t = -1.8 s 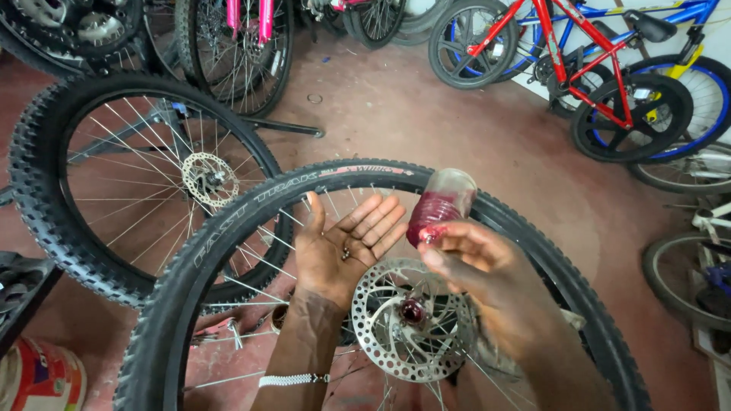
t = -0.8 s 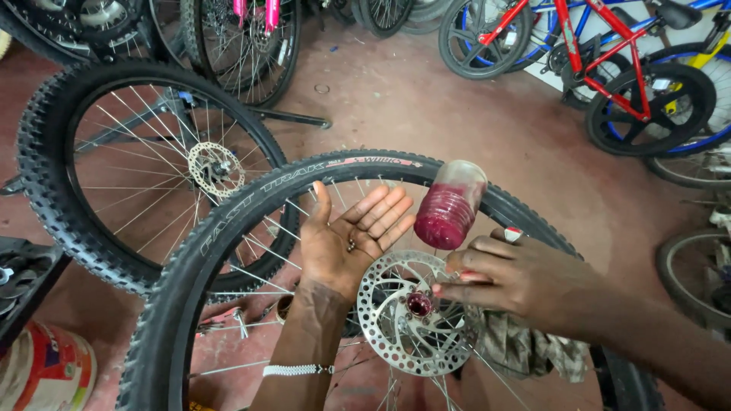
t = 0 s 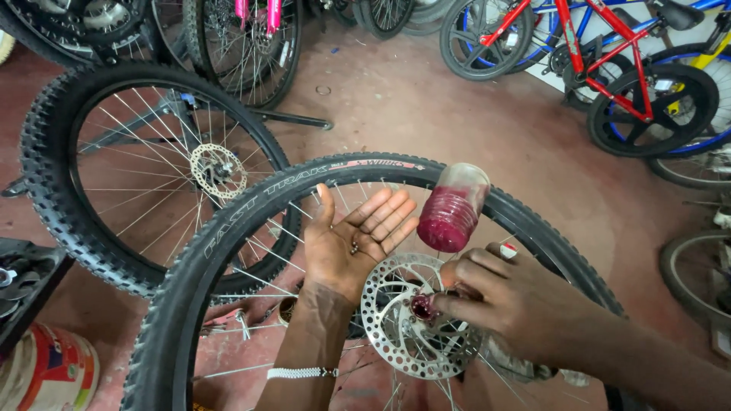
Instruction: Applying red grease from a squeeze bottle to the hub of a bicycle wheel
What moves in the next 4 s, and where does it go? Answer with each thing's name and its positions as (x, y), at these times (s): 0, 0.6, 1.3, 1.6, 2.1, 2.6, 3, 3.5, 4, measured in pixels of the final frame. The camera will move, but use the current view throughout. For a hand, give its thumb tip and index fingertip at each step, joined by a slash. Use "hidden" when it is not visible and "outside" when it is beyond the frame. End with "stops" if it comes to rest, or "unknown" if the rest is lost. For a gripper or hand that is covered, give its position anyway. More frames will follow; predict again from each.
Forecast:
left hand: (313, 188)/(387, 191) (313, 189)/(384, 193) (313, 191)/(385, 194) (313, 191)/(383, 196) (313, 192)/(382, 197) (312, 193)/(381, 197) (311, 193)/(380, 196) (293, 197)/(381, 191) (291, 191)/(382, 184)
right hand: (474, 313)/(442, 305) (469, 316)/(431, 305) (452, 338)/(416, 295) (453, 346)/(421, 291) (488, 302)/(476, 266) (429, 346)/(459, 296) (463, 326)/(469, 300) (412, 272)/(384, 243) (389, 253)/(368, 231)

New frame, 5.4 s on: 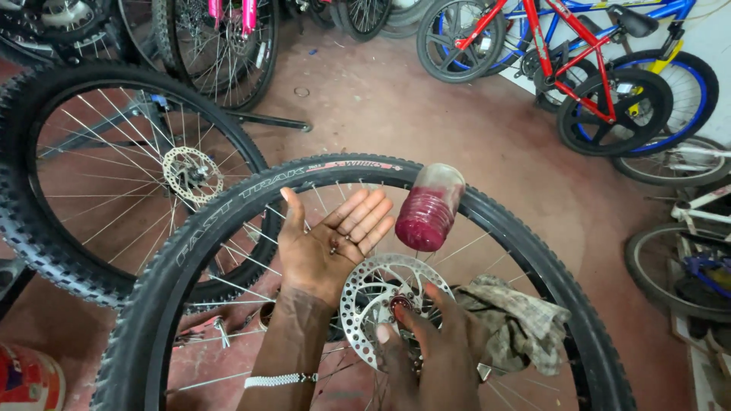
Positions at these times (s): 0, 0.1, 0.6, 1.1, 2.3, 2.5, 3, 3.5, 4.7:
right hand: (383, 337)/(395, 317) (387, 337)/(395, 317) (423, 313)/(405, 285) (383, 272)/(351, 234) (421, 267)/(401, 256) (448, 324)/(410, 298) (433, 356)/(400, 319) (435, 334)/(400, 314) (373, 261)/(343, 240)

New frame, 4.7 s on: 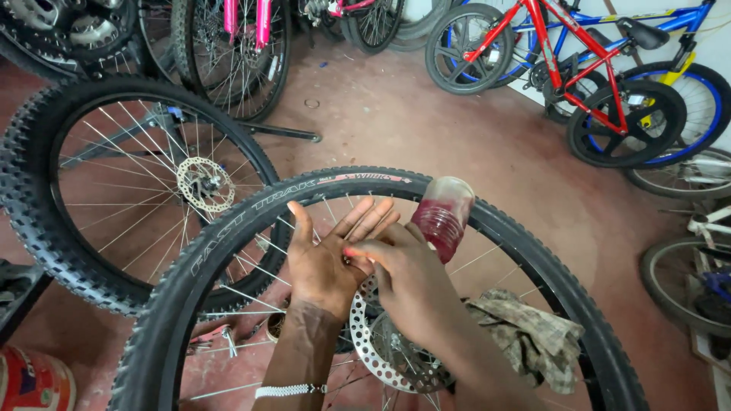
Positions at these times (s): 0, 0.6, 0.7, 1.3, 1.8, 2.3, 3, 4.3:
right hand: (381, 272)/(352, 251) (378, 243)/(380, 233) (397, 253)/(396, 241) (453, 343)/(418, 328) (457, 349)/(416, 336) (388, 275)/(354, 255) (453, 312)/(421, 298) (503, 227)/(522, 211)

